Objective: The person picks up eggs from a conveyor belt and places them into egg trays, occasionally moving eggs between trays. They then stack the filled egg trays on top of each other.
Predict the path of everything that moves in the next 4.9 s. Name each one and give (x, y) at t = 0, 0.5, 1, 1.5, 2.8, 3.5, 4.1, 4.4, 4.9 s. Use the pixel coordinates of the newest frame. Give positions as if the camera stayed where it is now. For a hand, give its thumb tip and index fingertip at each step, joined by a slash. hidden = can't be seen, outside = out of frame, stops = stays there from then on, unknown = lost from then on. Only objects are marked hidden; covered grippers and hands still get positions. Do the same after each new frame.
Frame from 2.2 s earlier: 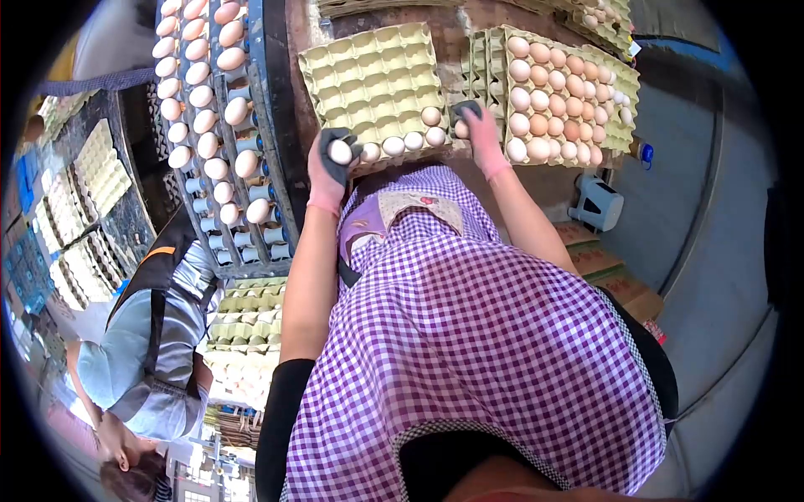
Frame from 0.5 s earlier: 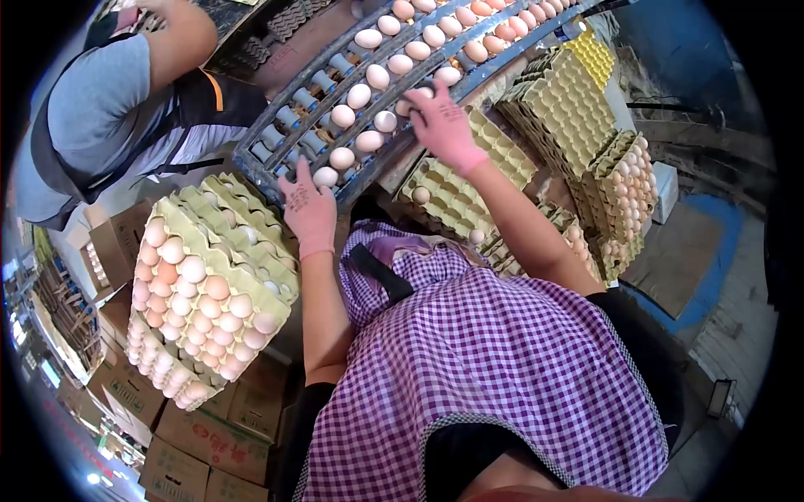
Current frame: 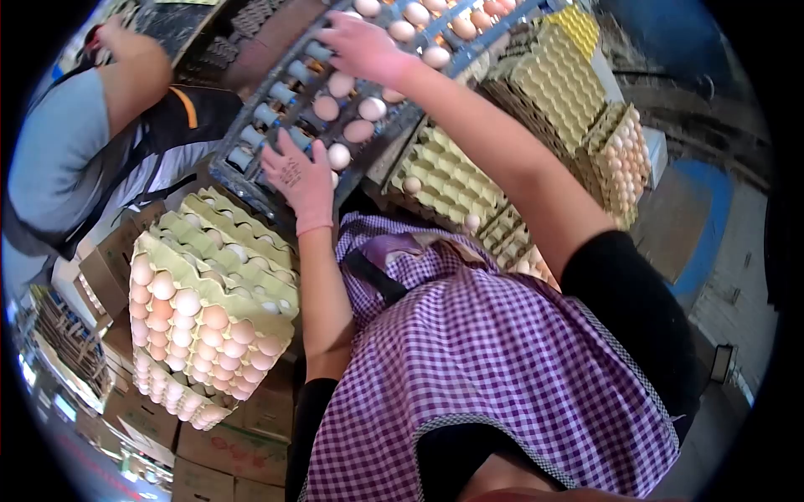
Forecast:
empty pulp egg tray: hidden hidden hidden hidden (577, 267) (554, 255) (574, 257) stops
brown egg: hidden hidden hidden hidden (529, 147) (529, 147) (489, 121) (524, 121) (622, 243)
pale egg: (412, 186) (409, 175) (417, 149) (305, 63) hidden hidden hidden hidden hidden
pale egg: (472, 222) (487, 213) (494, 155) (408, 40) hidden hidden hidden hidden hidden
left hand: (317, 144)/(282, 130) (411, 198)/(420, 179) (425, 160)/(408, 128) (322, 61)/(291, 53) (512, 163)/(521, 144) (454, 173)/(458, 157) (432, 201)/(427, 186) (416, 206)/(414, 193) (426, 201)/(424, 196)
right hand: (331, 57)/(316, 36) (478, 219)/(485, 206) (475, 163)/(483, 134) (380, 87)/(388, 52) (556, 258)/(577, 265) (551, 311)/(557, 291) (472, 120)/(479, 114) (512, 136)/(511, 124) (623, 238)/(618, 236)

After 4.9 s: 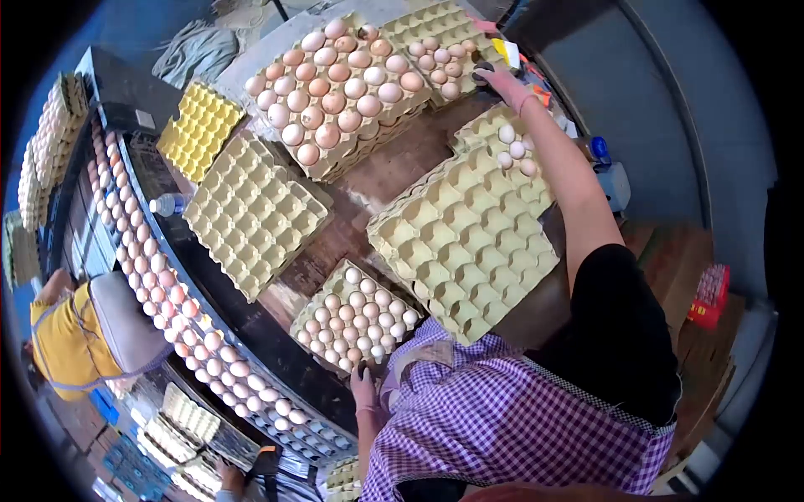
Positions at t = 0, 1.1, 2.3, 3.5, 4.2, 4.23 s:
handful of pale eggs: hidden (305, 335) (304, 393) hidden hidden hidden
handful of pale eggs: hidden (323, 314) (309, 362) hidden hidden hidden
left hand: (367, 369)/(366, 361) (323, 336)/(303, 328) (315, 401)/(301, 396) (314, 351)/(291, 351) (352, 336)/(341, 332) (352, 338)/(341, 334)
right hand: (474, 70)/(472, 74) (326, 332)/(313, 316) (321, 369)/(302, 352) (325, 291)/(321, 264) (352, 310)/(346, 286) (353, 310)/(346, 287)

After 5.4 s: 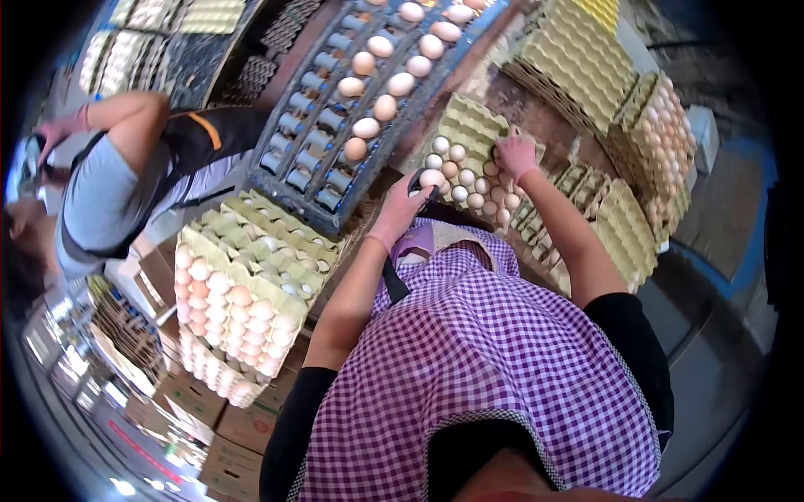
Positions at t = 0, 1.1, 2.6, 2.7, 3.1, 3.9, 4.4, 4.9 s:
handful of pale eggs: (431, 181) (298, 166) hidden hidden hidden hidden hidden hidden
handful of pale eggs: (505, 148) (312, 144) hidden hidden hidden hidden hidden hidden
pair of white eggs: hidden hidden (452, 155) (452, 157) (497, 154) (451, 173) (330, 173) hidden
handful of pale eggs: hidden hidden hidden hidden hidden (518, 160) (363, 130) hidden
left hand: (435, 188)/(431, 174) (301, 174)/(269, 167) (455, 147)/(458, 136) (456, 148)/(461, 140) (496, 164)/(503, 161) (454, 187)/(443, 165) (349, 182)/(320, 166) (338, 137)/(307, 125)
right hand: (501, 154)/(501, 138) (333, 176)/(317, 167) (537, 188)/(549, 179) (533, 186)/(549, 180) (541, 192)/(540, 185) (511, 161)/(526, 154) (367, 166)/(362, 135) (474, 183)/(481, 162)

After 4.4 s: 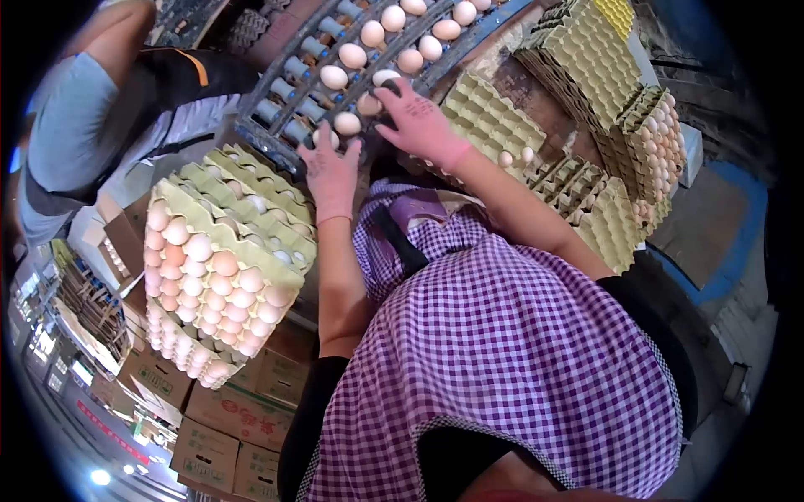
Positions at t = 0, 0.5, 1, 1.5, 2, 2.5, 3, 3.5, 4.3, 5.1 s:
tan egg: hidden hidden (479, 133) (475, 144) (471, 143) (342, 1) hidden hidden hidden hidden
white egg: hidden (434, 146) (429, 149) (423, 160) (444, 152) (318, 23) hidden hidden hidden hidden
pair of white eggs: hidden hidden hidden hidden hidden hidden hidden (438, 134) (480, 160) (491, 141)
left hand: (354, 143)/(323, 122) (350, 92)/(318, 75) (432, 161)/(428, 141) (421, 156)/(424, 150) (447, 166)/(444, 147) (327, 29)/(304, 17) (397, 40)/(372, 18) (433, 142)/(441, 129) (475, 170)/(481, 160) (502, 138)/(508, 139)
right hand: (379, 126)/(379, 93) (479, 160)/(488, 140) (480, 141)/(479, 129) (472, 158)/(475, 147) (468, 153)/(475, 143) (337, 11)/outside outside (502, 160)/(513, 153) (500, 171)/(507, 168) (501, 173)/(502, 159)

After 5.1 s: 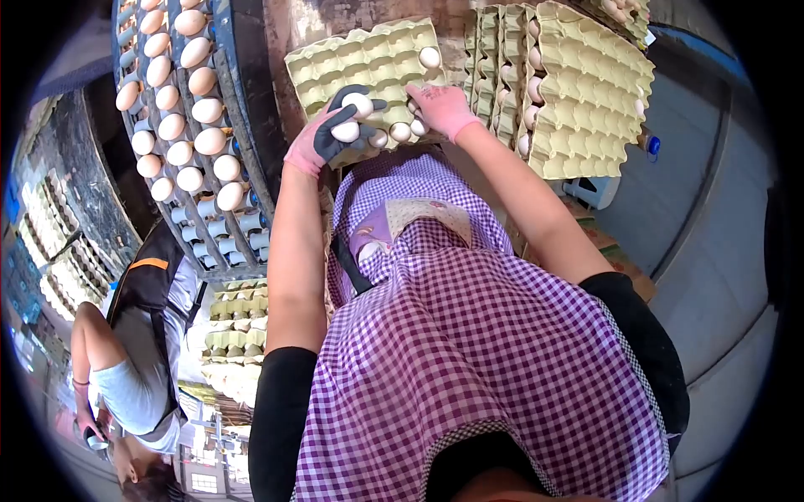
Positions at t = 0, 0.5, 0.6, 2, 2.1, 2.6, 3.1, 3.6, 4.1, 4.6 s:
pair of white eggs: (350, 118) (388, 128) (388, 125) (213, 252) (213, 235) hidden hidden hidden hidden hidden
handful of pale eggs: (417, 107) (416, 107) (437, 108) (190, 225) (195, 203) (216, 174) hidden hidden hidden hidden
white egg: (430, 56) (430, 56) (430, 56) (430, 56) (430, 56) (430, 56) (429, 52) (420, 53) (437, 114) (443, 126)
handful of white eggs: hidden hidden hidden hidden hidden hidden (372, 130) (371, 140) (412, 123) (404, 124)
left hand: (354, 107)/(370, 90) (404, 147)/(398, 130) (403, 138)/(398, 126) (218, 253)/(205, 252) (220, 235)/(204, 237) (219, 245)/(201, 268) (377, 144)/(378, 130) (370, 150)/(358, 132) (418, 137)/(411, 119) (403, 120)/(408, 102)
right hand: (416, 106)/(407, 89) (420, 107)/(418, 91) (438, 101)/(430, 92) (209, 237)/(184, 216) (208, 211)/(184, 197) (247, 219)/(224, 210) (436, 49)/(431, 39) (428, 46)/(418, 48) (440, 126)/(436, 108) (444, 139)/(450, 128)

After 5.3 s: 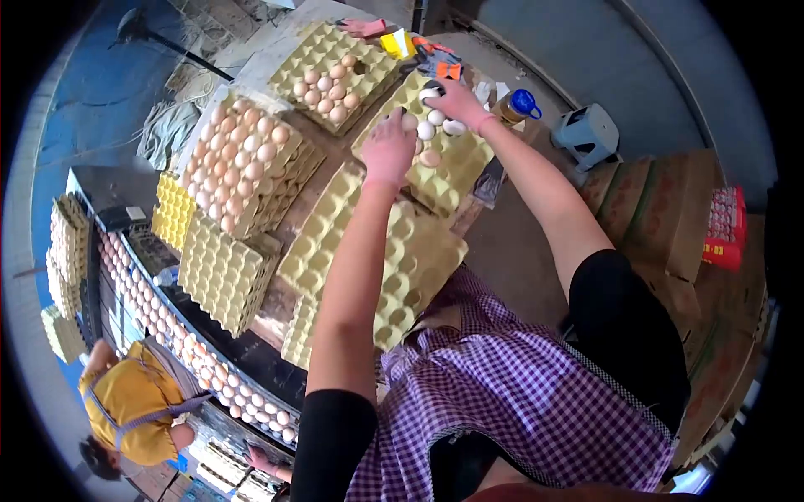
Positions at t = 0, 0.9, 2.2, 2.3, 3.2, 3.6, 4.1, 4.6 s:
empty pulp egg tray: (377, 251) (346, 282) (179, 348) (186, 312) (258, 405) hidden hidden hidden
stack of filled egg trays: outside outside outside outside outside outside (440, 488) (434, 480)
left hand: (416, 129)/(399, 110) (369, 336)/(326, 319) (266, 351)/(239, 347) (288, 357)/(269, 350) (425, 469)/(418, 466) (489, 481)/(482, 478) (477, 479)/(463, 477) (470, 470)/(461, 463)
right hand: (426, 100)/(429, 83) (366, 298)/(351, 272) (219, 345)/(191, 352) (225, 308)/(201, 314) (304, 430)/(288, 426) outside outside/(410, 499) (405, 494)/(397, 483)

